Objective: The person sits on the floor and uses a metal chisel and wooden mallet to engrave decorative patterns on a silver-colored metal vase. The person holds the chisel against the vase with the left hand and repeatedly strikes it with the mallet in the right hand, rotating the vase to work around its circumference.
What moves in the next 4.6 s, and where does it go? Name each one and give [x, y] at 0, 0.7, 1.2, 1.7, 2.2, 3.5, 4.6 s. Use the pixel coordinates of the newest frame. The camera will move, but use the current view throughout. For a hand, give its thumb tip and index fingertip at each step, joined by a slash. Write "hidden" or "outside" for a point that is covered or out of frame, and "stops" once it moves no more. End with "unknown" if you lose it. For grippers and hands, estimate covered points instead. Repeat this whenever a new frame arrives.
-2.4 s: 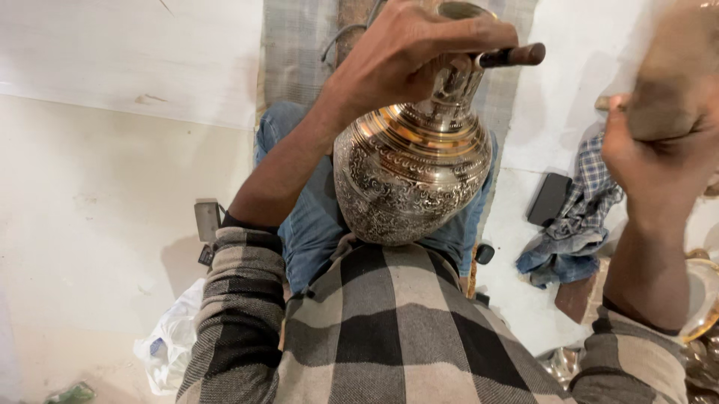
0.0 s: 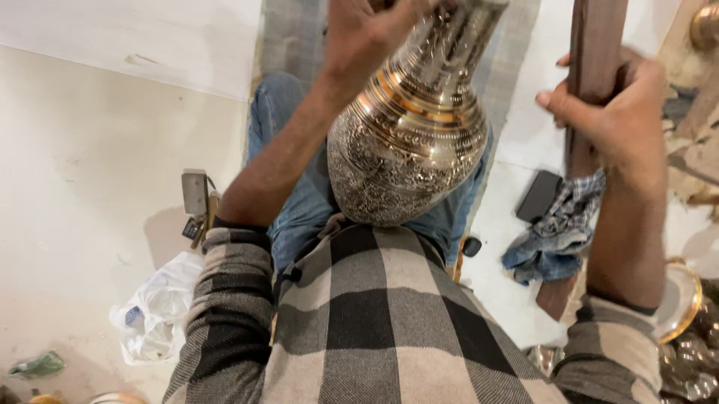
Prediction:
engraved silver vase: hidden [386, 136] [407, 137] [425, 139] [445, 131] [455, 127] [446, 129]
dark metal chisel: hidden outside outside [508, 13] [498, 24] hidden [490, 10]
wooden stick mallet: [595, 67] [589, 20] [599, 7] [628, 18] [594, 10] outside outside
right hand: [545, 95]/[567, 73] [535, 85]/[557, 70] [565, 64]/[605, 47] [609, 61]/[637, 40] [656, 39]/[657, 47] [632, 49]/[650, 53] [637, 30]/[660, 7]

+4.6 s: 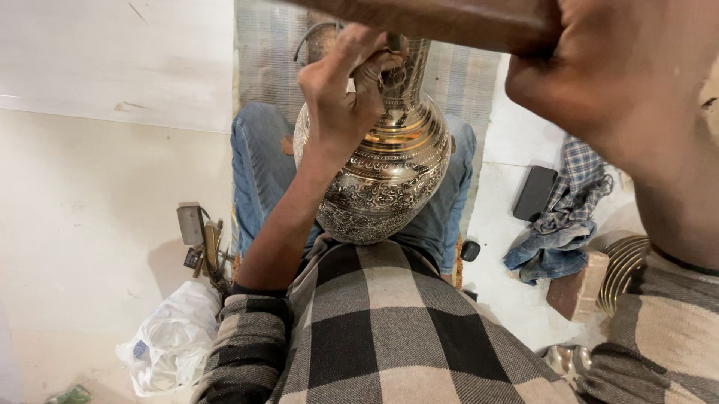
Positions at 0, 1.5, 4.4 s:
engraved silver vase: [373, 159] [352, 156] hidden
wooden stick mallet: [449, 20] [398, 5] hidden
black smartphone: [535, 193] [535, 193] [515, 200]
left hand: [380, 42]/[386, 18] [366, 50]/[360, 10] unknown
right hand: [530, 50]/[544, 27] [495, 25]/[525, 30] [478, 183]/[512, 155]

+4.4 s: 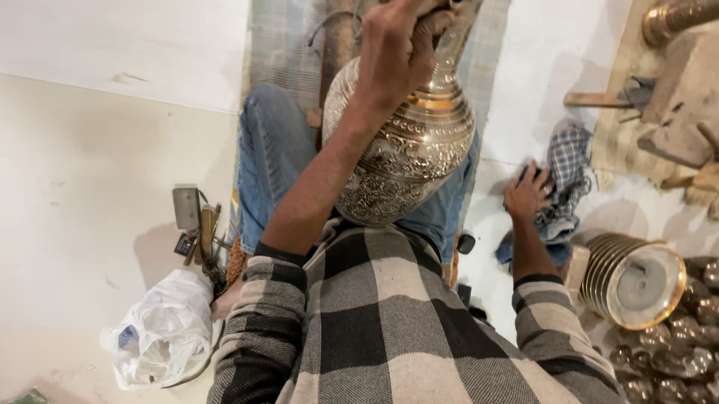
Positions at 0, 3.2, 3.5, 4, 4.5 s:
engraved silver vase: hidden hidden hidden [422, 141] [442, 123]
wooden stick mallet: hidden hidden hidden [518, 112] [542, 122]
black smartphone: [521, 185] [476, 275] stops
right hand: [508, 154]/[539, 128] [419, 123]/[433, 77] [418, 123]/[440, 72] [467, 124]/[517, 76] [504, 130]/[606, 102]

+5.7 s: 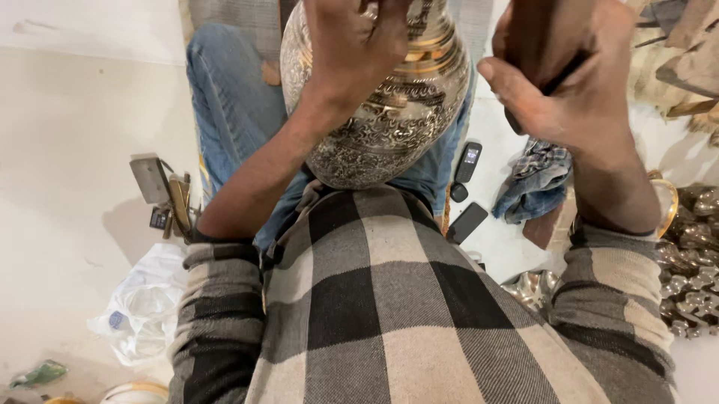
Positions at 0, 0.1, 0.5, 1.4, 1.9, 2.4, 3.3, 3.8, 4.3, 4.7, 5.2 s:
engraved silver vase: [377, 90] [371, 90] [368, 84] [381, 80] [382, 80] [380, 79] [381, 76] [382, 70] [400, 78] [407, 82] [403, 89]
wooden stick mallet: [541, 45] [523, 39] outside outside outside outside outside outside outside outside outside
left hand: outside/[395, 10] outside/[393, 8] outside outside outside outside outside outside outside outside outside
right hand: [482, 69]/[502, 52] [456, 76]/[482, 46] [492, 42]/[515, 33] outside outside outside outside outside outside outside outside

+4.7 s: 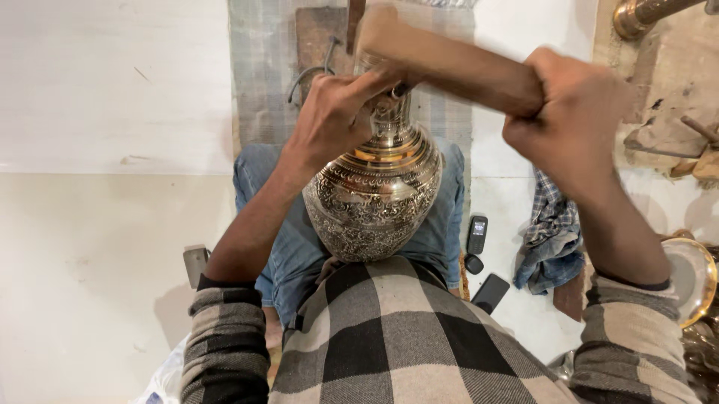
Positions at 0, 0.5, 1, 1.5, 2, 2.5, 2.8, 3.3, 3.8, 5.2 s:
engraved silver vase: [373, 180] [372, 184] [369, 190] [368, 190] [364, 169] [361, 163] [363, 160] [361, 157] [361, 152] [365, 150]
dark metal chisel: [402, 89] [411, 89] [410, 82] [402, 77] [425, 87] [428, 118] [427, 117] [424, 118] [424, 117] [428, 123]
wooden stick mallet: [461, 67] [481, 74] [549, 55] [490, 67] [472, 164] [497, 163] [520, 182] [529, 200] [503, 191] [483, 190]
left hand: [361, 97]/[406, 65] [364, 99]/[410, 70] [363, 96]/[406, 66] [373, 78]/[397, 50] [390, 82]/[430, 72] [381, 83]/[439, 95] [376, 83]/[438, 94] [381, 80]/[440, 97] [384, 84]/[440, 95] [396, 82]/[439, 102]
right hand: [521, 95]/[543, 96] [522, 112]/[535, 113] [515, 120]/[528, 117] [529, 120]/[543, 114] [439, 200]/[450, 198] [449, 188]/[461, 184] [474, 181]/[481, 181] [469, 174]/[479, 180] [472, 169]/[476, 178] [461, 169]/[463, 176]

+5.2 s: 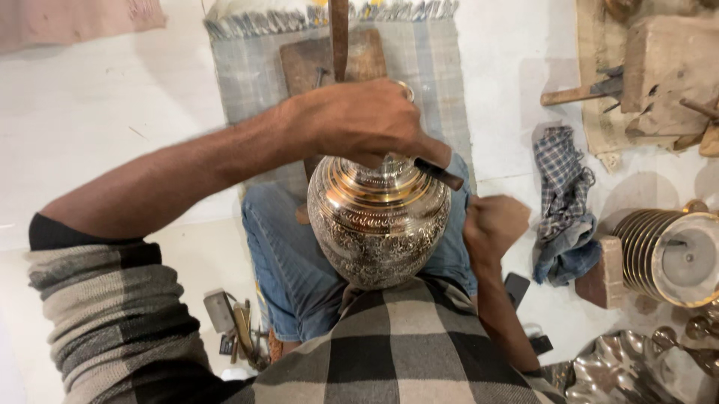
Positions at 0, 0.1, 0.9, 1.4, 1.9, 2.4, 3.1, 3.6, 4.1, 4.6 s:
engraved silver vase: [379, 206] [380, 204] [384, 199] [392, 197] [400, 198] [404, 196] [414, 192] [418, 194] [421, 192] [424, 191]
dark metal chisel: [437, 173] [437, 173] [445, 166] [449, 162] [464, 143] [463, 157] [470, 136] stops
wooden stick mallet: [498, 218] [502, 213] [533, 227] [527, 210] [488, 180] [504, 179] [481, 169] [529, 155] [547, 174] [577, 181]
left hand: [399, 136]/[446, 152] [398, 135]/[449, 151] [404, 129]/[445, 142] [405, 132]/[456, 140] [412, 123]/[468, 121] [410, 127]/[459, 134] [415, 124]/[463, 119] [413, 127]/[467, 120] [423, 125]/[470, 120] [426, 122]/[474, 120]
right hand: [472, 198]/[475, 205] [475, 196]/[481, 204] [470, 193]/[480, 197] [476, 198]/[487, 201] [461, 202]/[467, 202] [482, 187]/[493, 194] [468, 197]/[474, 197] [505, 179]/[518, 180] [494, 184]/[505, 188] [496, 180]/[513, 182]

